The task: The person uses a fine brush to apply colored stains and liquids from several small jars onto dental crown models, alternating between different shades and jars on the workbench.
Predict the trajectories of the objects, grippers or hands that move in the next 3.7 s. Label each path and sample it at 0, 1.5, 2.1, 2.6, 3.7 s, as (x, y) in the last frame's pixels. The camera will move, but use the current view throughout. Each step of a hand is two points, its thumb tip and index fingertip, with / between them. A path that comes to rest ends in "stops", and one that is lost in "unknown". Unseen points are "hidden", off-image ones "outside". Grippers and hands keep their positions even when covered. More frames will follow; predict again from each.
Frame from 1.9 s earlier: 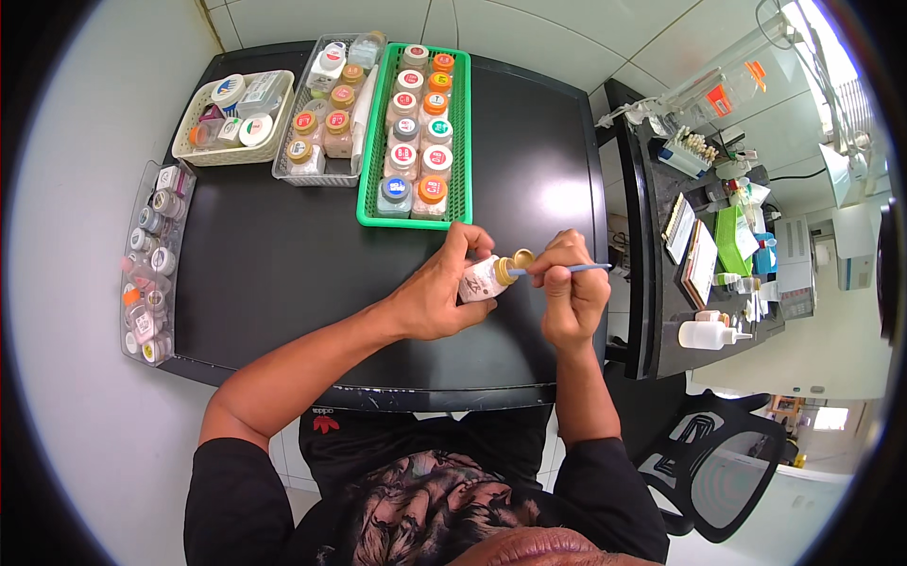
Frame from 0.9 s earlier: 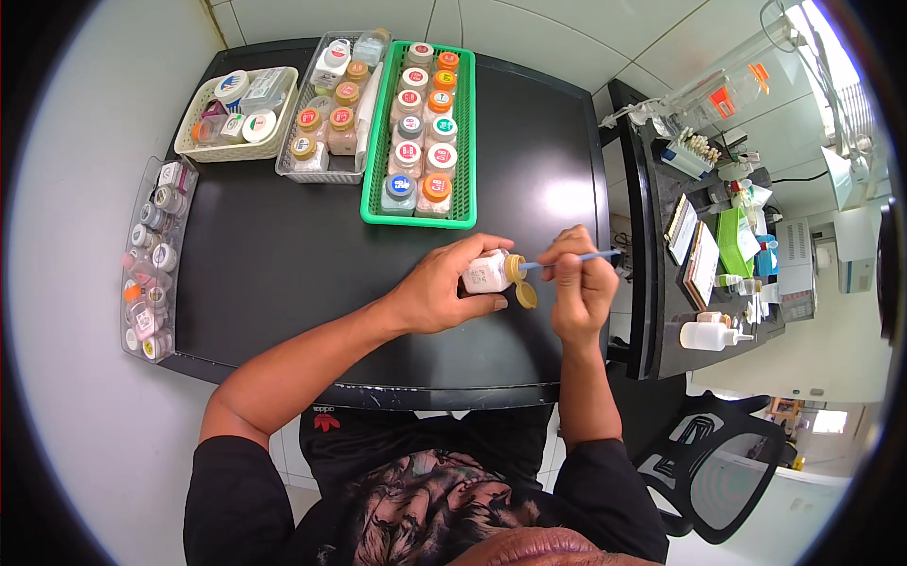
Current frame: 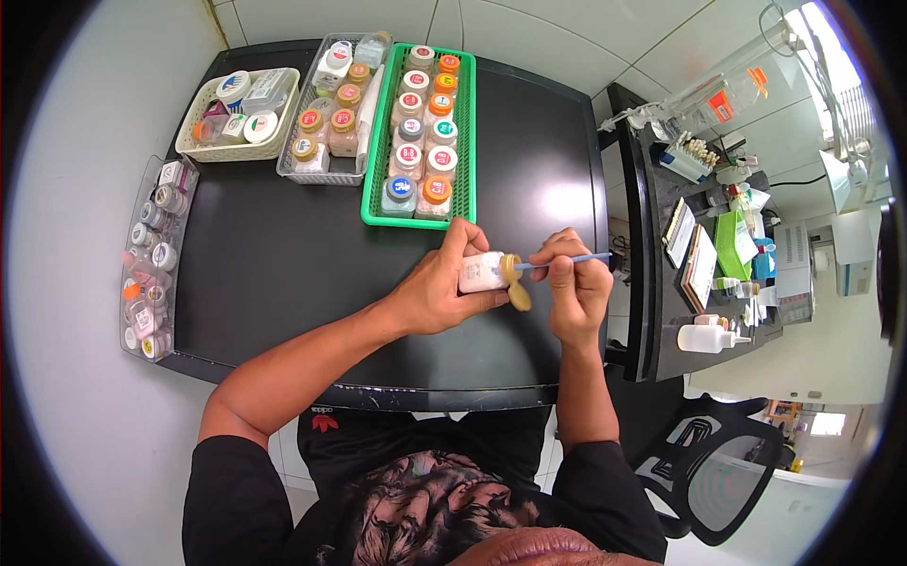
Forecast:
thin blue dental tool: (556, 262) (560, 271) (557, 324) (540, 321) (543, 318)
left hand: (506, 294)/(487, 251) (504, 298)/(506, 257) (495, 295)/(503, 254) (496, 295)/(501, 251) (493, 290)/(509, 240)
right hand: (565, 250)/(545, 258) (560, 263)/(545, 268) (532, 335)/(540, 308) (506, 331)/(523, 303) (509, 323)/(528, 299)

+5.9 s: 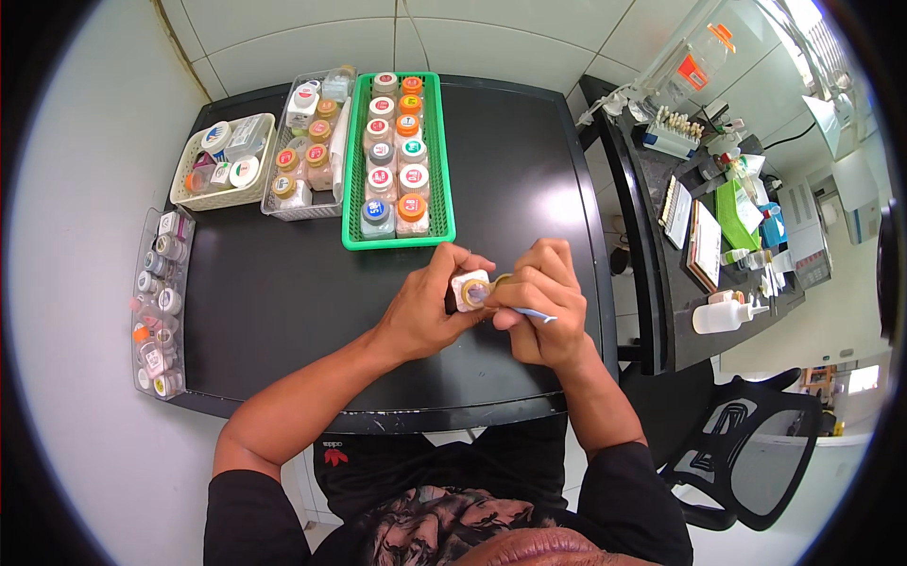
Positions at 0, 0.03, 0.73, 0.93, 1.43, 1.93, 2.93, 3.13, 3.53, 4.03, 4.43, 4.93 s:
thin blue dental tool: (516, 308) (519, 309) (530, 309) (523, 318) (522, 305) (519, 310) (521, 312) (534, 329) (515, 319) (517, 317) (523, 309) (561, 274)
right hand: (484, 323)/(501, 299) (485, 326)/(501, 301) (488, 313)/(502, 294) (485, 318)/(497, 297) (482, 311)/(499, 292) (482, 310)/(498, 295) (483, 319)/(500, 297) (502, 349)/(511, 314) (480, 329)/(499, 301) (484, 332)/(506, 307) (490, 324)/(507, 305) (558, 283)/(550, 263)

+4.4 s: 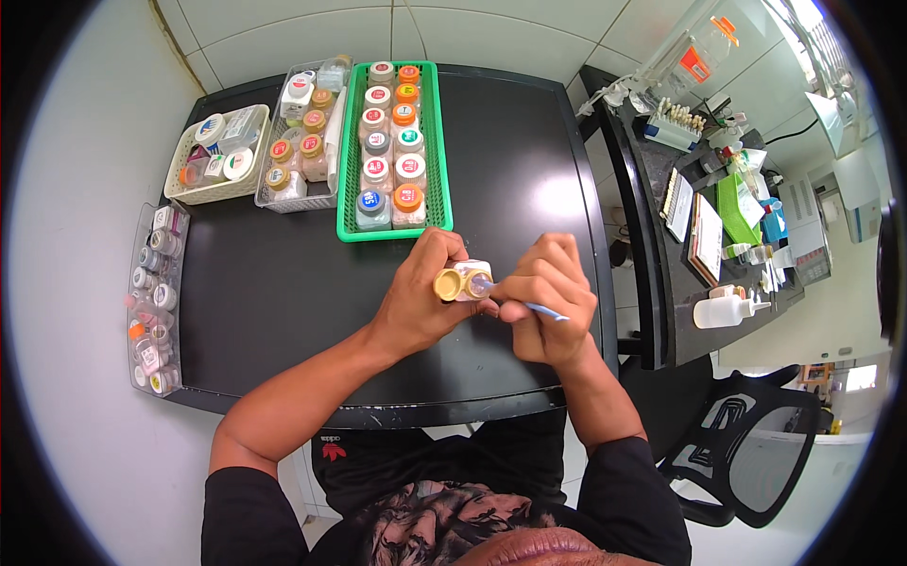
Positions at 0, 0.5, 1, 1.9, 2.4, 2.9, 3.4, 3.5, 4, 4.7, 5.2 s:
gold-capped jar of pink powder: (472, 280) (475, 273) (475, 273) (477, 276) (472, 270) (479, 271) (492, 268) (496, 282) (450, 242) (278, 115) (285, 121)
thin blue dental tool: (522, 301) (561, 266) (556, 253) (569, 248) (568, 243) (594, 238) (580, 223) (578, 213) (724, 132) (701, 130) (662, 103)
left hand: (490, 303)/(460, 258) (491, 298)/(480, 239) (492, 297)/(483, 240) (492, 300)/(486, 242) (488, 295)/(477, 221) (494, 291)/(489, 217) (501, 295)/(504, 230) (503, 304)/(506, 239) (462, 271)/(451, 216) (277, 128)/(275, 94) (296, 133)/(290, 101)
right hand: (487, 317)/(505, 297) (557, 275)/(549, 255) (565, 244)/(546, 245) (609, 237)/(568, 239) (608, 227)/(569, 232) (654, 235)/(616, 231) (627, 211)/(594, 214) (626, 198)/(591, 201) (807, 209)/(782, 151) (790, 152)/(748, 126) (756, 104)/(701, 89)

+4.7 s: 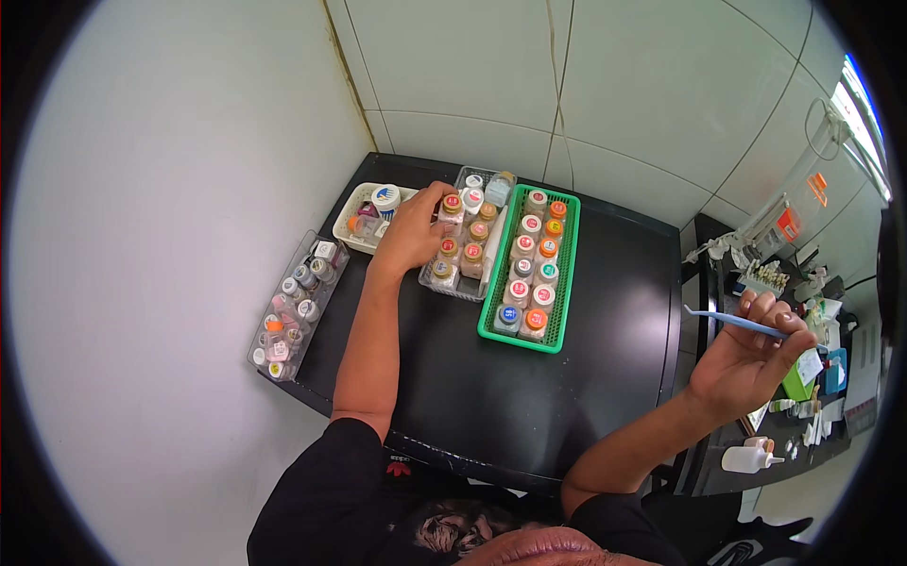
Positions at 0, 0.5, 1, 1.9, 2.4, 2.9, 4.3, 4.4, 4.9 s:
thin blue dental tool: (747, 324) (720, 306) (710, 305) (697, 299) (697, 301) (705, 316) (733, 334) (735, 337) (585, 360)
gold-capped jar of pale blue powder: (499, 188) (499, 188) (499, 188) (499, 188) (499, 188) (499, 188) (514, 160) (532, 193) (549, 356)
left hand: (448, 221)/(452, 192) (462, 230)/(463, 202) (470, 231)/(483, 215) (462, 217)/(472, 201) (479, 218)/(482, 209) (498, 209)/(488, 195) (514, 172)/(499, 138) (524, 209)/(524, 167) (551, 366)/(573, 327)
right hand: (812, 345)/(781, 325) (788, 311)/(749, 300) (776, 303)/(735, 299) (765, 291)/(719, 286) (762, 288)/(715, 288) (771, 298)/(723, 307) (785, 331)/(740, 315) (777, 335)/(732, 315) (581, 354)/(583, 330)

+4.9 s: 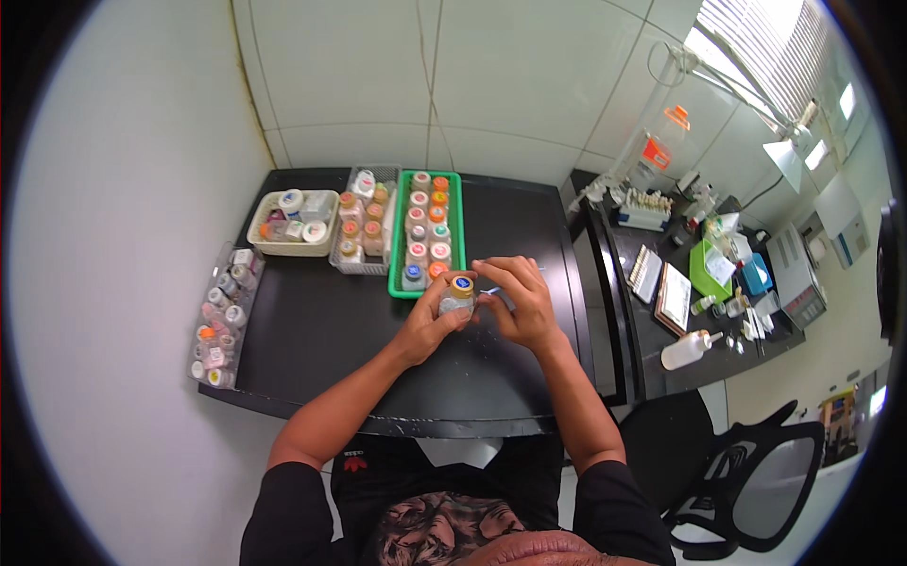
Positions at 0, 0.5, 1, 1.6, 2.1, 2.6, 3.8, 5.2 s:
thin blue dental tool: (490, 291) (492, 319) (540, 281) (514, 321) (563, 309) (544, 306) (521, 301) (530, 300)
gold-capped jar of pale blue powder: (458, 296) (475, 326) (479, 326) (485, 334) (478, 320) (479, 320) (479, 318) (487, 316)
left hand: (463, 306)/(473, 272) (495, 333)/(494, 324) (489, 346)/(499, 303) (494, 353)/(499, 314) (490, 339)/(490, 294) (493, 339)/(488, 297) (495, 344)/(491, 295) (487, 335)/(482, 300)
right hand: (486, 289)/(480, 264) (485, 316)/(483, 298) (527, 284)/(523, 263) (494, 311)/(490, 299) (539, 292)/(535, 281) (554, 310)/(556, 281) (520, 290)/(518, 291) (532, 292)/(529, 290)

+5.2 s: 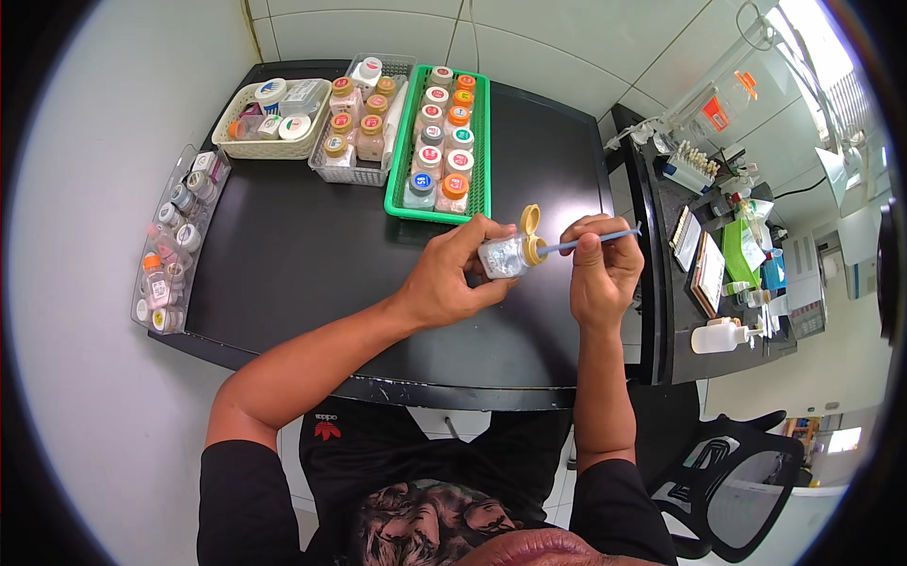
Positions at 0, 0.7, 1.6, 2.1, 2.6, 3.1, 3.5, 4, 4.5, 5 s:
left hand: (506, 279)/(506, 233) (508, 282)/(513, 231) (513, 288)/(525, 237) (517, 280)/(525, 222) (517, 286)/(526, 218) (516, 285)/(527, 224) (516, 276)/(525, 232) (513, 266)/(525, 217) stops
right hand: (582, 234)/(575, 231) (591, 236)/(581, 232) (595, 240)/(580, 235) (604, 229)/(590, 225) (595, 232)/(583, 226) (598, 228)/(586, 225) (602, 230)/(588, 224) (600, 234)/(588, 226) (605, 236)/(593, 230) (612, 235)/(595, 232)

